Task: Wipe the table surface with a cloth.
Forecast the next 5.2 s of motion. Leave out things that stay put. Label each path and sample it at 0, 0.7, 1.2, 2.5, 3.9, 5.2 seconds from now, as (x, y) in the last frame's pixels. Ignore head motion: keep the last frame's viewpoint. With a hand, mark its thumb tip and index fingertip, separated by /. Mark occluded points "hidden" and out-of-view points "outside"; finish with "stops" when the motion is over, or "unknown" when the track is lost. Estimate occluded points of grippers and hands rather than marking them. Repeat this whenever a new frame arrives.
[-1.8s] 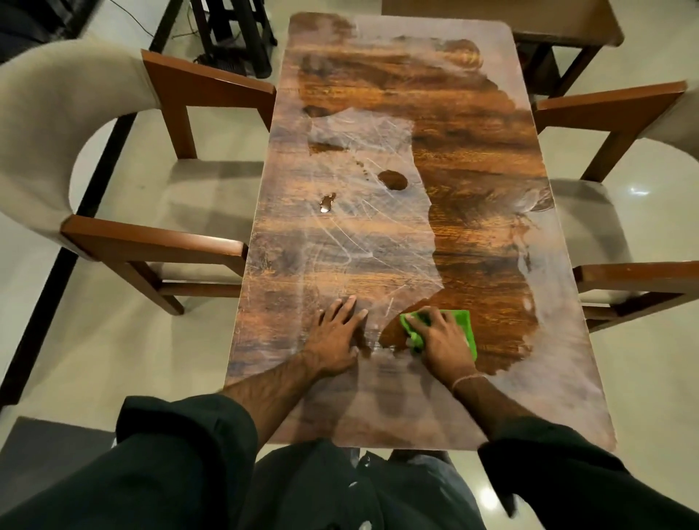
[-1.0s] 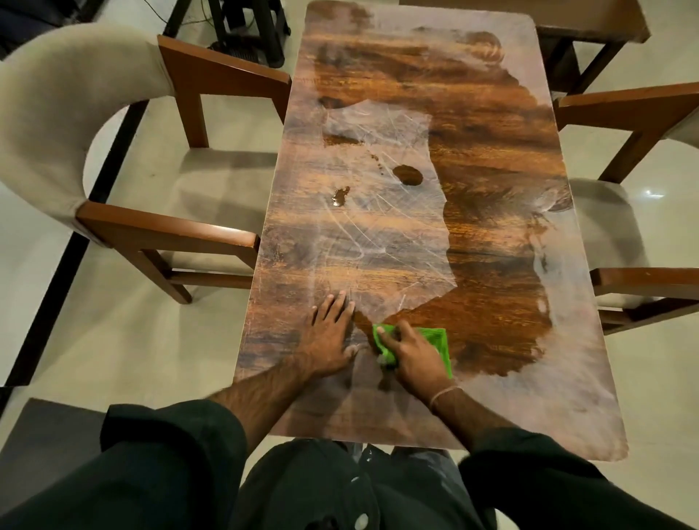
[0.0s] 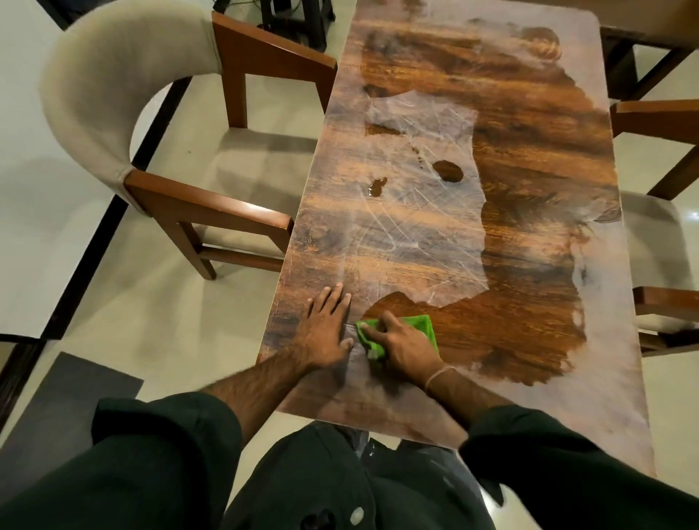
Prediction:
green cleaning cloth: (398, 334) (378, 348) (375, 313) (467, 312) (473, 291) (366, 276)
left hand: (354, 337)/(347, 289) (338, 344)/(326, 290) (332, 343)/(312, 292) (369, 326)/(370, 276) (387, 315)/(378, 267) (318, 288)/(327, 249)
right hand: (379, 344)/(362, 322) (360, 362)/(341, 344) (358, 324)/(344, 295) (459, 310)/(459, 278) (459, 289)/(452, 259) (356, 274)/(355, 244)

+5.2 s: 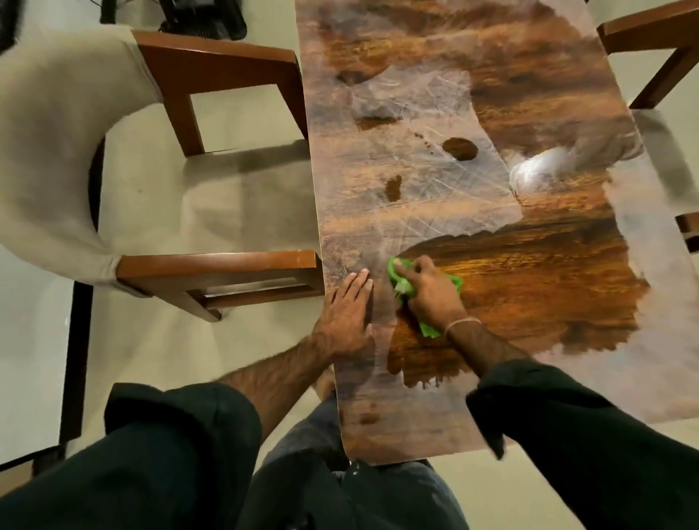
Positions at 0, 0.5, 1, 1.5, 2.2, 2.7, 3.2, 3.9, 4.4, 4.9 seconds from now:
green cleaning cloth: (422, 293) (445, 280) (420, 275) (432, 263) (456, 251) (456, 250) (502, 249) (513, 237) (502, 230) (516, 231)
left hand: (376, 322)/(369, 276) (365, 304)/(371, 258) (352, 276)/(374, 236) (362, 253)/(386, 216) (389, 237)/(413, 198) (400, 225)/(432, 192) (407, 222)/(440, 189) (412, 220)/(447, 186) (419, 216)/(451, 182) (427, 214)/(453, 176)
right hand: (411, 295)/(397, 262) (438, 282)/(433, 249) (398, 284)/(401, 249) (429, 260)/(437, 226) (453, 243)/(473, 223) (449, 249)/(459, 216) (502, 239)/(522, 223) (517, 228)/(533, 208) (503, 226)/(507, 199) (516, 223)/(526, 201)

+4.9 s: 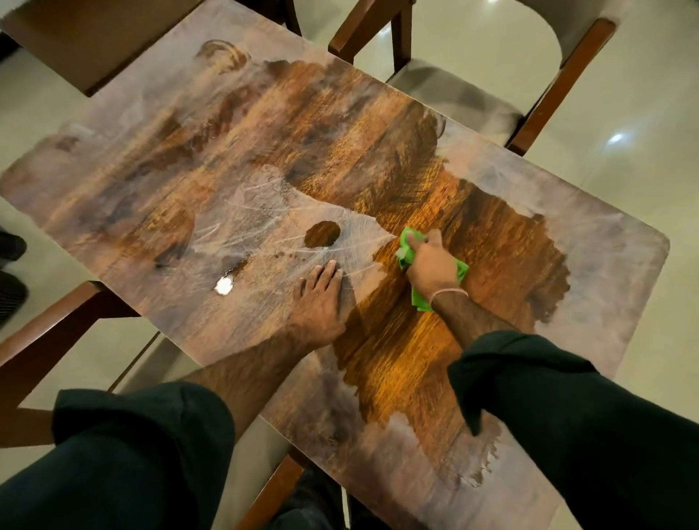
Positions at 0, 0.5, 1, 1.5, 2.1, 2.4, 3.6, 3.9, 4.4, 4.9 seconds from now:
green cleaning cloth: (426, 268) (419, 260) (410, 246) (414, 241) (403, 249) (404, 270) (366, 317) (357, 323) (357, 328) (320, 357)
left hand: (348, 318)/(338, 266) (352, 316)/(340, 263) (348, 310)/(338, 257) (337, 310)/(331, 258) (333, 316)/(322, 268) (326, 328)/(319, 275) (319, 350)/(296, 298) (300, 355)/(282, 303) (283, 362)/(269, 308) (278, 362)/(259, 313)
right hand: (421, 263)/(410, 236) (417, 260)/(400, 230) (397, 255)/(381, 231) (407, 236)/(397, 212) (395, 252)/(378, 225) (399, 273)/(382, 243) (359, 334)/(329, 308) (349, 338)/(322, 313) (354, 333)/(332, 303) (310, 382)/(284, 356)

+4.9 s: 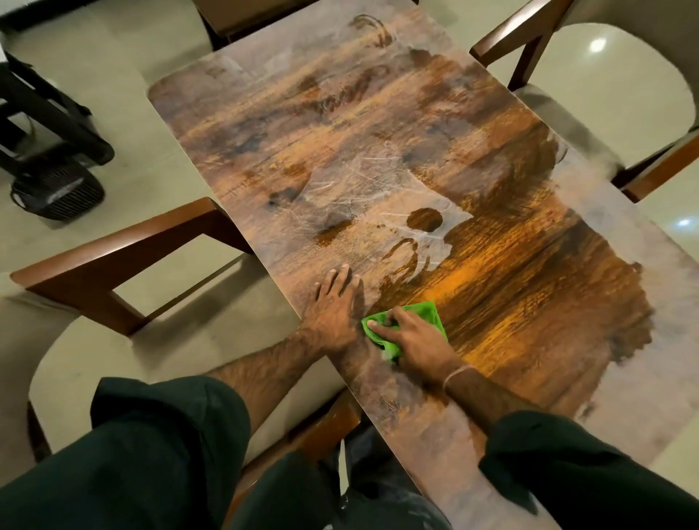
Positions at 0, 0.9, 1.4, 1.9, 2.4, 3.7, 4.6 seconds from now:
green cleaning cloth: (403, 328) (392, 303) (420, 284) (420, 287) (467, 263) (465, 221) (445, 242)
left hand: (361, 321)/(355, 272) (360, 316)/(348, 267) (357, 306)/(356, 258) (371, 292)/(369, 251) (385, 282)/(383, 243) (394, 263)/(393, 226) (374, 273)/(368, 237)
right hand: (388, 347)/(370, 316) (380, 311)/(362, 278) (416, 283)/(404, 247) (409, 293)/(393, 258) (460, 260)/(463, 230) (458, 218)/(452, 192) (437, 241)/(431, 213)

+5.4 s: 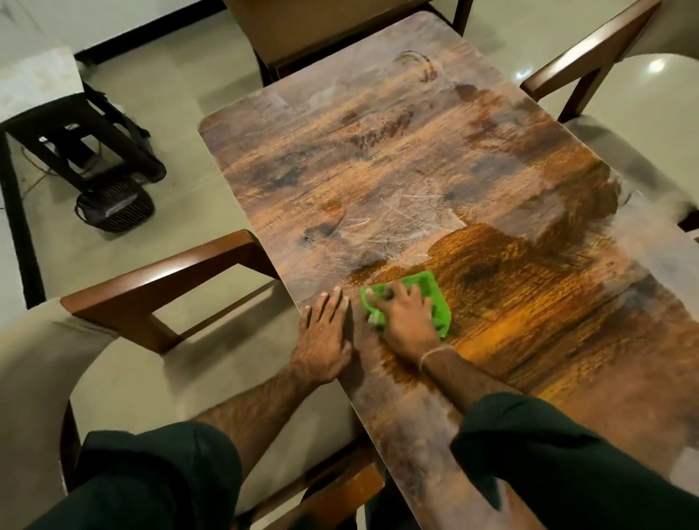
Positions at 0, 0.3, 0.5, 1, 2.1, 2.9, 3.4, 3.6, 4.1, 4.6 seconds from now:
green cleaning cloth: (407, 304) (425, 316) (424, 378) (466, 418) (503, 503) (301, 484) outside outside (45, 443) (53, 308)
left hand: (350, 340)/(344, 293) (348, 362)/(344, 305) (352, 376)/(349, 316) (364, 413)/(362, 354) (398, 501)/(385, 434) outside/(234, 475) outside outside outside/(37, 387) (29, 289)/(71, 261)
right hand: (379, 321)/(367, 290) (397, 334)/(386, 296) (410, 402)/(387, 379) (442, 433)/(435, 378) (480, 505)/(461, 458) (311, 495)/(292, 470) outside outside (51, 419)/(52, 426) (54, 298)/(62, 297)

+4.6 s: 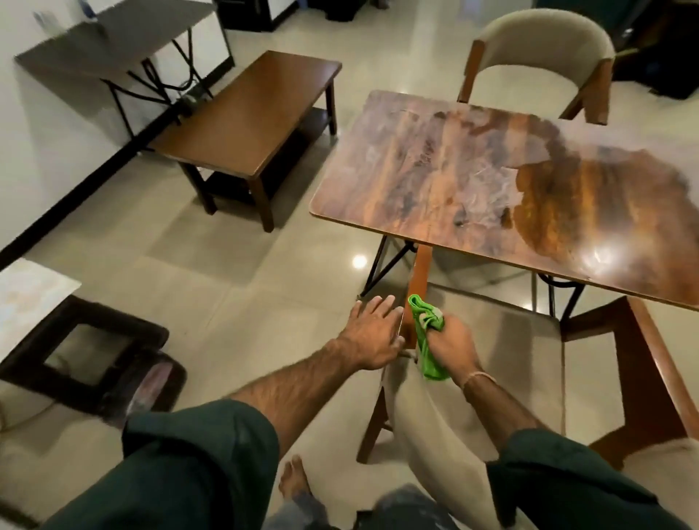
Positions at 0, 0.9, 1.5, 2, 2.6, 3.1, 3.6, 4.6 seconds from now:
green cleaning cloth: (427, 334) (453, 211) (452, 214) (489, 215) (507, 215) (509, 204) (509, 198) (507, 173)
left hand: (400, 336)/(399, 303) (373, 208)/(379, 194) (387, 176)/(398, 167) (404, 184)/(413, 174) (418, 188)/(427, 174) (436, 194)/(452, 176) (436, 190)/(453, 175) (446, 166)/(450, 153)
right hand: (426, 324)/(422, 325) (442, 217)/(454, 208) (439, 210)/(459, 200) (467, 214)/(487, 200) (486, 213)/(497, 203) (483, 194)/(497, 189) (493, 191)/(505, 180) (492, 165)/(504, 162)

